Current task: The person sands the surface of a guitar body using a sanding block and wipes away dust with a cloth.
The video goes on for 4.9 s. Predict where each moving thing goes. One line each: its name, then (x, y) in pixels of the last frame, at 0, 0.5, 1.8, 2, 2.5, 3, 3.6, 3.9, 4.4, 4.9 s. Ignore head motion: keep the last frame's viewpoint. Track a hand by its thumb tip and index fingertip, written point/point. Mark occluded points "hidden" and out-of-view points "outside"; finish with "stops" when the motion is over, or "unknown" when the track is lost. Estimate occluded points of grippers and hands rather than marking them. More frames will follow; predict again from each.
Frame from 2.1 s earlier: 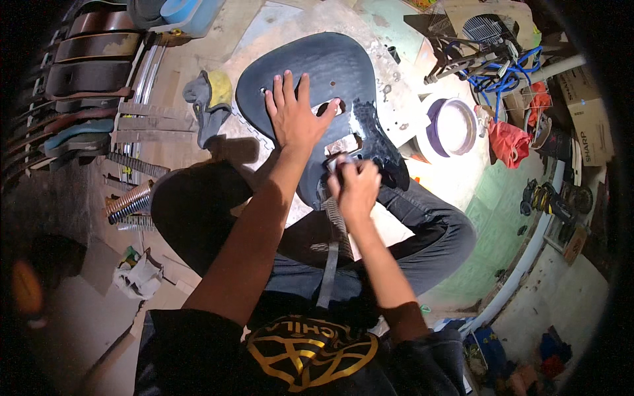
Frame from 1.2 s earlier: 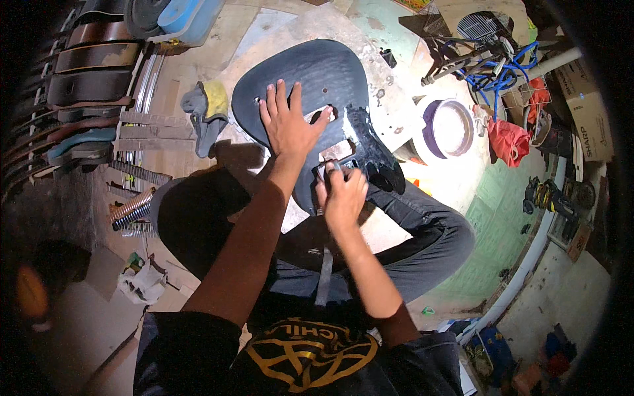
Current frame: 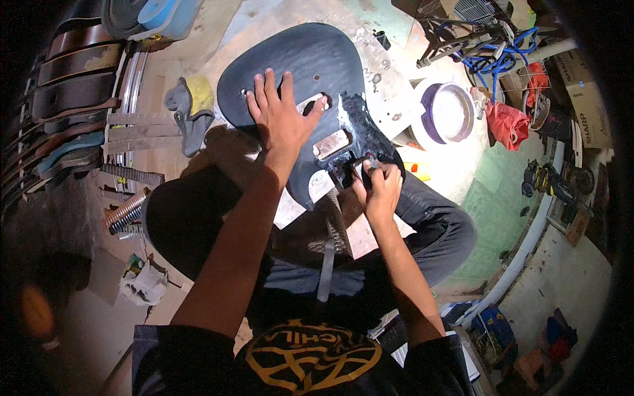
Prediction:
sanding block with orange sandpaper: (367, 170) (358, 137) (357, 131) (364, 170) (385, 185) (333, 161) (332, 164) (364, 160) (356, 137) (397, 200)
yellow and grey cloth: (191, 108) (191, 108) (191, 108) (191, 108) (191, 108) (191, 108) (191, 108) (191, 108) (191, 108) (189, 91)
right hand: (355, 180)/(364, 163) (350, 146)/(360, 128) (347, 140)/(360, 122) (352, 180)/(363, 163) (374, 192)/(389, 178) (331, 170)/(339, 157) (326, 170)/(336, 157) (355, 164)/(367, 149) (347, 145)/(359, 129) (392, 203)/(406, 194)

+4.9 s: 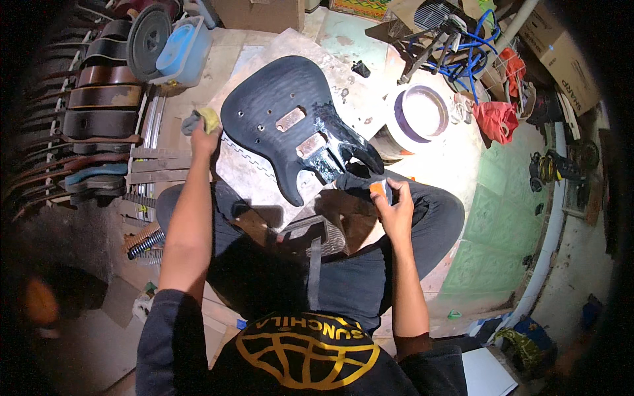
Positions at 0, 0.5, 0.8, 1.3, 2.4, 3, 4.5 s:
sanding block with orange sandpaper: (380, 191) (379, 183) (379, 182) (380, 181) (389, 180) (393, 181) (389, 185)
yellow and grey cloth: (202, 120) (262, 102) (321, 93) (345, 146) (330, 145) (340, 225) (300, 180)
left hand: (215, 127)/(203, 117) (267, 104)/(262, 90) (324, 124)/(332, 104) (341, 185)/(355, 165) (333, 157)/(337, 142) (346, 223)/(342, 214) (286, 164)/(280, 158)
right hand: (376, 194)/(389, 185) (373, 185)/(388, 175) (373, 186)/(387, 176) (374, 182)/(389, 172) (386, 177)/(397, 170) (394, 177)/(399, 172) (406, 178)/(386, 166)

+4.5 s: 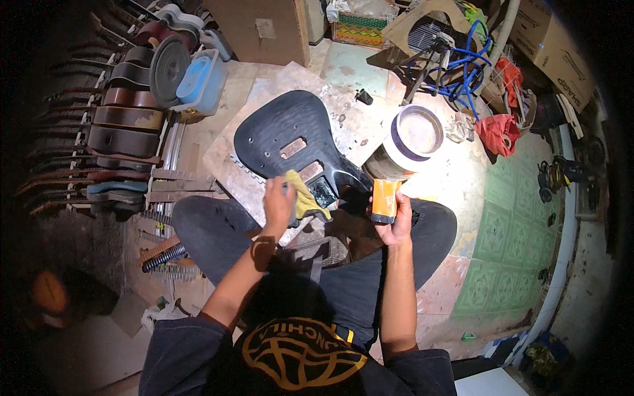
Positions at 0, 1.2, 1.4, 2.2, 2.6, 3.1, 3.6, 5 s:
yellow and grey cloth: (302, 198) (323, 199) (349, 229) (325, 162) (308, 156) (315, 174) (329, 195) (358, 198)
left hand: (291, 185)/(285, 179) (349, 208)/(356, 195) (355, 228)/(353, 221) (356, 167)/(356, 146) (331, 153)/(328, 133) (337, 164)/(332, 146) (350, 190)/(352, 171) (347, 197)/(348, 178)
right hand: (399, 192)/(381, 182) (408, 192)/(392, 181) (411, 193)/(394, 183) (389, 187)/(399, 188) (392, 191)/(397, 193) (385, 193)/(384, 194) stops

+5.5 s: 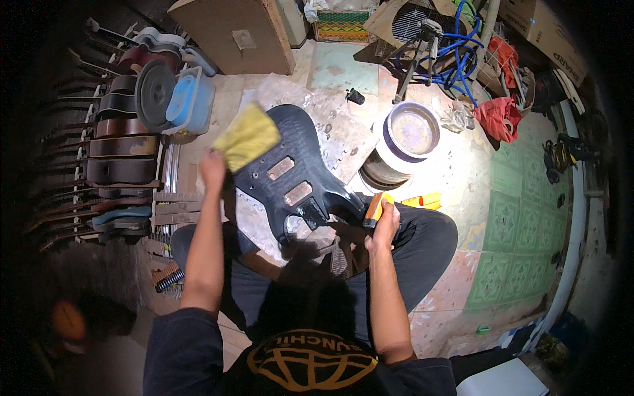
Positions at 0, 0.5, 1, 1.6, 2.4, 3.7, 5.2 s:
yellow and grey cloth: (246, 137) (232, 195) (226, 197) stops
left hand: (215, 151)/(215, 150) (238, 189)/(225, 180) (337, 179)/(324, 151) (359, 218)/(352, 187) (312, 193)/(291, 169) (314, 163)/(302, 140) (281, 195)/(265, 184)

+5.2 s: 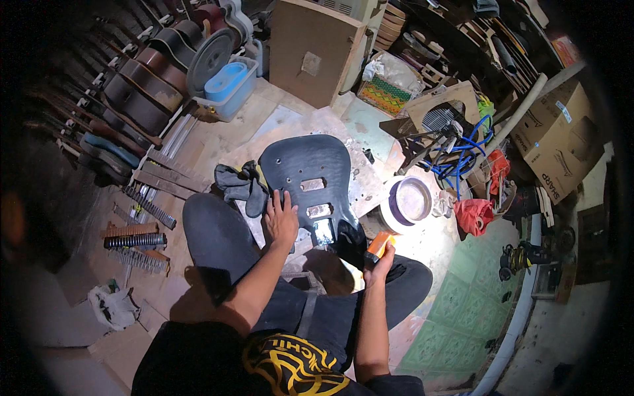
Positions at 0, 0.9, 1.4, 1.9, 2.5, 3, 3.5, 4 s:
sanding block with orange sandpaper: (377, 247) (336, 240) (339, 241) (326, 236) (339, 248) (345, 250) (346, 251) (341, 251)
left hand: (296, 209)/(285, 193) (328, 231)/(325, 223) (331, 235)/(328, 226) (319, 229)/(320, 221) (337, 240)/(335, 233) (343, 241)/(345, 234) stops
right hand: (389, 242)/(382, 237) (355, 231)/(340, 229) (360, 230)/(343, 227) (338, 229)/(332, 225) (361, 236)/(338, 234) (375, 239)/(345, 233) (369, 240)/(347, 238) (354, 241)/(345, 237)

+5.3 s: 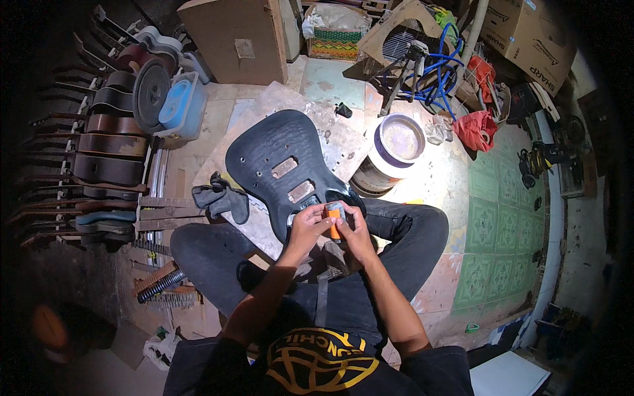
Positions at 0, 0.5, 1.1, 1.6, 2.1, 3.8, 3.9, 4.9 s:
sanding block with orange sandpaper: (336, 221) (340, 222) (406, 148) (404, 145) (398, 134) (318, 190) (318, 188) (323, 224)
left hand: (331, 218)/(329, 206) (337, 219)/(332, 203) (315, 232)/(300, 202) (276, 208)/(261, 182) (255, 200)/(252, 176) (279, 155)/(253, 144) unknown
right hand: (334, 221)/(340, 206) (350, 214)/(336, 204) (402, 153)/(409, 143) (403, 149)/(406, 140) (394, 139)/(401, 124) (313, 192)/(322, 178) (313, 191)/(322, 178) (316, 216)/(325, 207)

